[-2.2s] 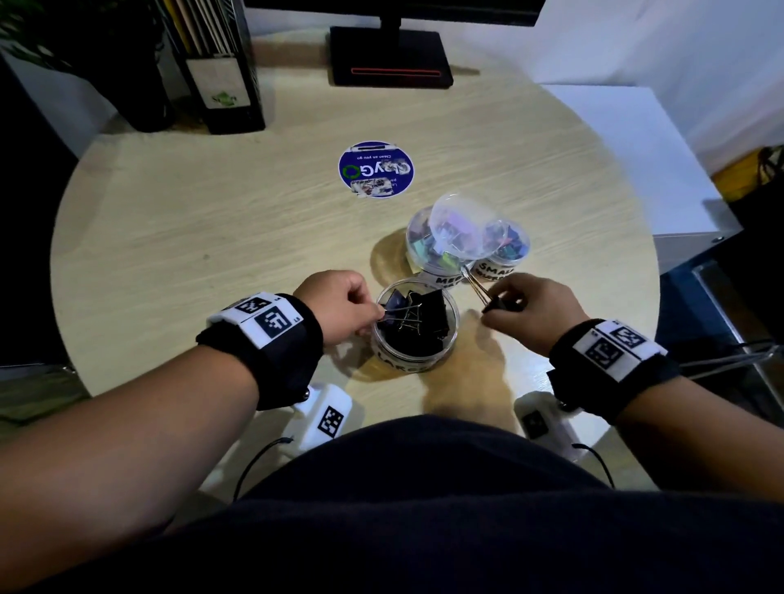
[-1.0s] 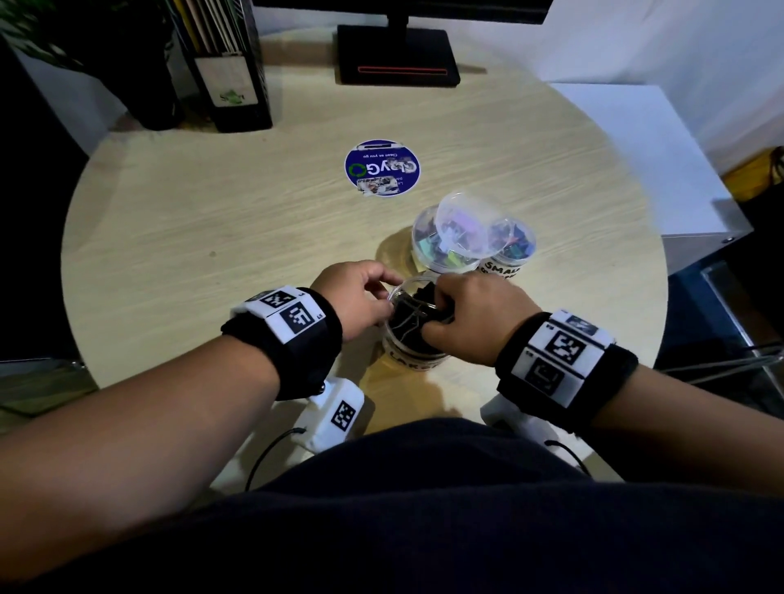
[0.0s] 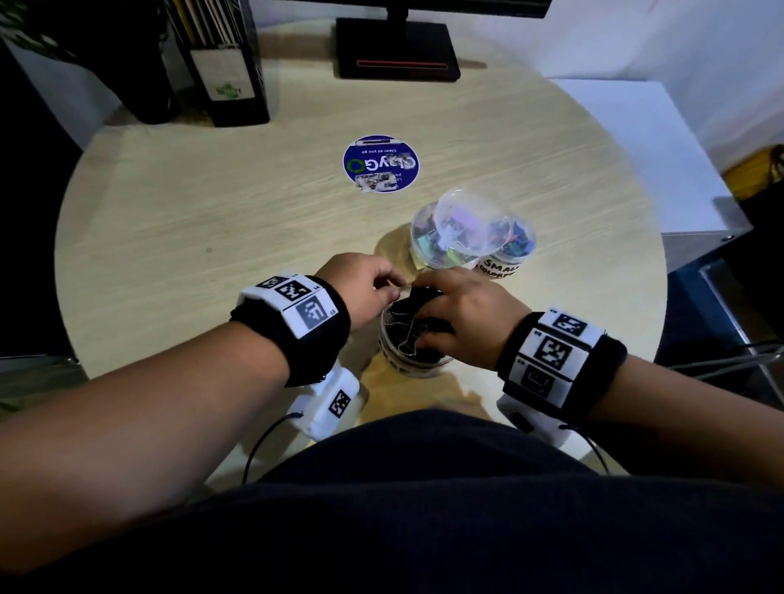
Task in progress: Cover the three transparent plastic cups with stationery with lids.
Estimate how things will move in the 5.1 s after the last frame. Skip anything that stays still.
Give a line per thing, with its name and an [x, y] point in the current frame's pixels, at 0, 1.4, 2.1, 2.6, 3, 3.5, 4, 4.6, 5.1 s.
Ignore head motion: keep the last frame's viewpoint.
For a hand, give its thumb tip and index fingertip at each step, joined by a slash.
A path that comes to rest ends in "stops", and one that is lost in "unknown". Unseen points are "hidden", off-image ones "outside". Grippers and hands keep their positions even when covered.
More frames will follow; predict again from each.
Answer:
clear LARGE cup of black binder clips: [412, 331] [431, 327] [433, 327] [433, 322] [428, 323] [416, 327] [411, 322] [414, 311] [438, 268]
transparent round lid: [470, 222] [470, 222] [470, 222] [461, 229] [465, 244] [422, 318] [413, 313] [427, 303] [472, 258]
left hand: [398, 288]/[406, 277] [427, 347]/[421, 295] [428, 345]/[417, 293] [431, 341]/[438, 284] [409, 301]/[412, 265] [397, 298]/[398, 292] [402, 315]/[392, 292] [413, 340]/[399, 286] [445, 303]/[413, 235]
right hand: [429, 349]/[428, 330] [447, 298]/[433, 282] [422, 283]/[441, 283] [453, 274]/[464, 240] [502, 207]/[491, 200] [395, 366]/[403, 268] [398, 358]/[395, 273] [408, 341]/[415, 262] [456, 252]/[430, 216]

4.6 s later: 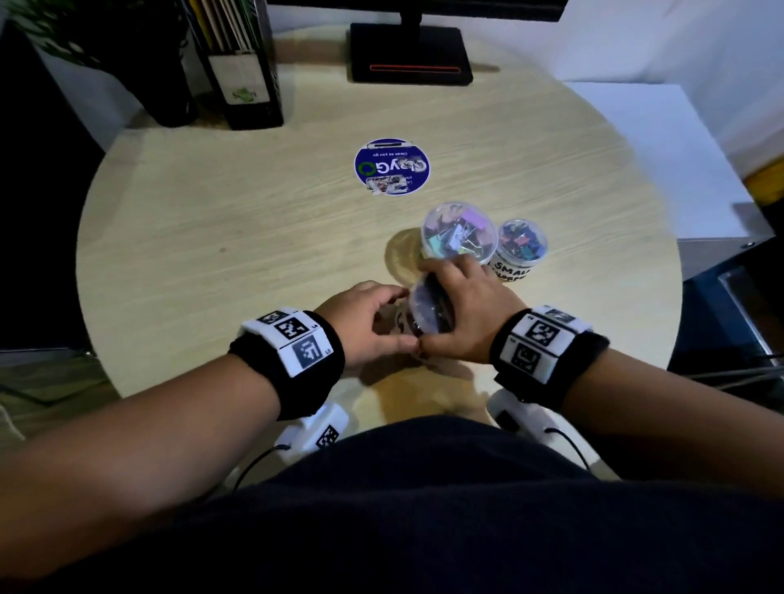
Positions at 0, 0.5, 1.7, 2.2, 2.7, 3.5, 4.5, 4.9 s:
clear LARGE cup of black binder clips: [420, 314] [445, 272] [423, 273] [383, 280] [404, 272] [382, 296] [390, 280] [404, 266]
transparent round lid: [434, 305] [478, 261] [463, 272] [433, 276] [441, 270] [429, 292] [438, 274] [442, 256]
left hand: [420, 342]/[406, 288] [451, 306]/[421, 238] [426, 268]/[416, 229] [384, 227]/[421, 246] [407, 238]/[410, 234] [380, 239]/[415, 266] [392, 222]/[428, 251] [398, 220]/[437, 240]
right hand: [414, 342]/[423, 265] [463, 255]/[438, 219] [450, 252]/[435, 220] [410, 343]/[390, 242] [422, 263]/[416, 215] [409, 351]/[391, 257] [421, 336]/[401, 232] [413, 287]/[422, 195]

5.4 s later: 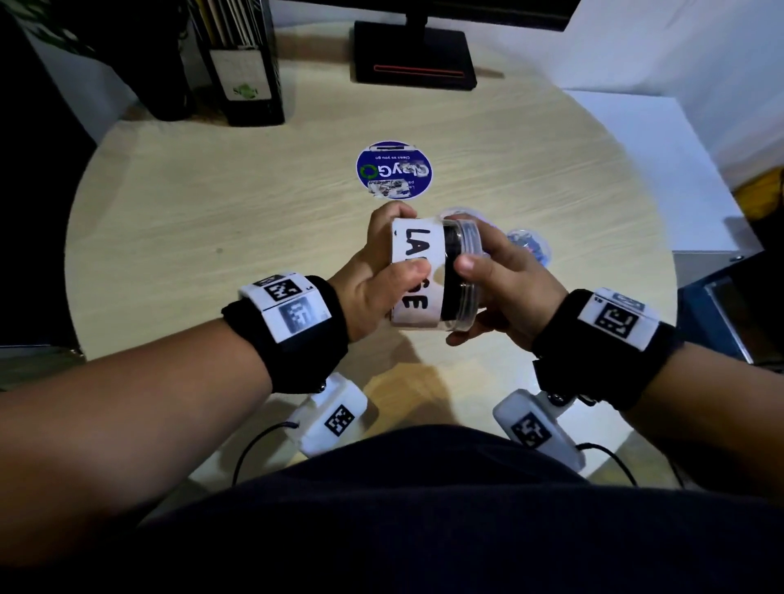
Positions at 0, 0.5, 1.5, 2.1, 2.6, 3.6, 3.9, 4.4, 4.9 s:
clear LARGE cup of black binder clips: [428, 274] [396, 281] [390, 284] [415, 271] [414, 286] [363, 240] [364, 241] [348, 231] [346, 228]
transparent round lid: [468, 274] [450, 278] [442, 284] [457, 269] [445, 273] [362, 228] [363, 229] [349, 222] [347, 219]
clear MEDIUM cup of pastel clips: [464, 217] [464, 217] [464, 217] [464, 217] [464, 217] [430, 248] [428, 240] stops
clear SMALL cup of colored clips: [528, 247] [528, 247] [528, 247] [528, 247] [528, 247] [528, 247] [528, 247] [506, 249] [489, 236]
left hand: [425, 261]/[419, 225] [394, 224]/[447, 273] [394, 225]/[429, 276] [422, 239]/[451, 255] [419, 295]/[404, 240] [381, 283]/[343, 208] [376, 286]/[343, 208] [424, 315]/[422, 223] [425, 314]/[422, 219]
right hand: [446, 267]/[438, 221] [427, 335]/[411, 224] [434, 351]/[408, 265] [429, 293]/[439, 212] [428, 307]/[420, 231] [441, 269]/[426, 247] [444, 257]/[429, 233] [528, 281]/[500, 230] [510, 275]/[490, 219]

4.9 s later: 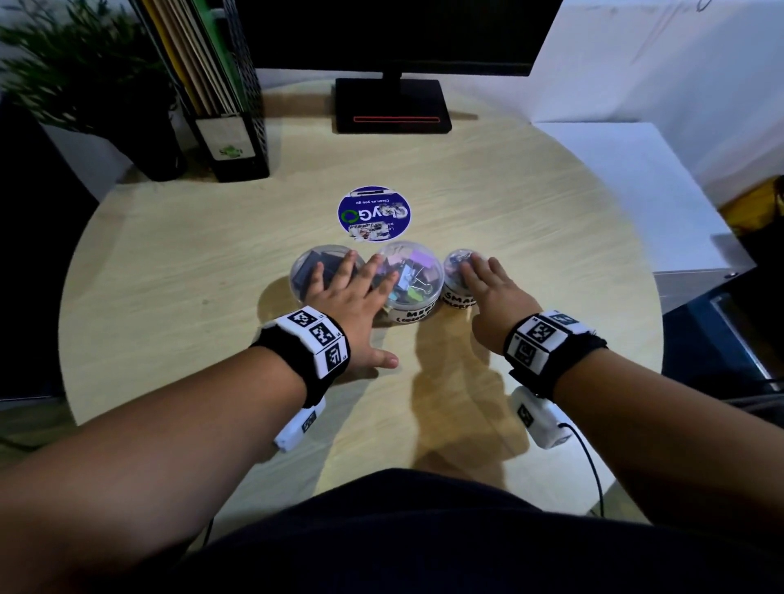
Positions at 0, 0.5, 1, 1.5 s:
left hand: [403, 356]/[396, 263] [410, 324]/[387, 250] [400, 299]/[377, 252] [408, 297]/[373, 246]
right hand: [487, 312]/[465, 257] [466, 311]/[464, 259] [435, 320]/[432, 265] [444, 326]/[431, 267]

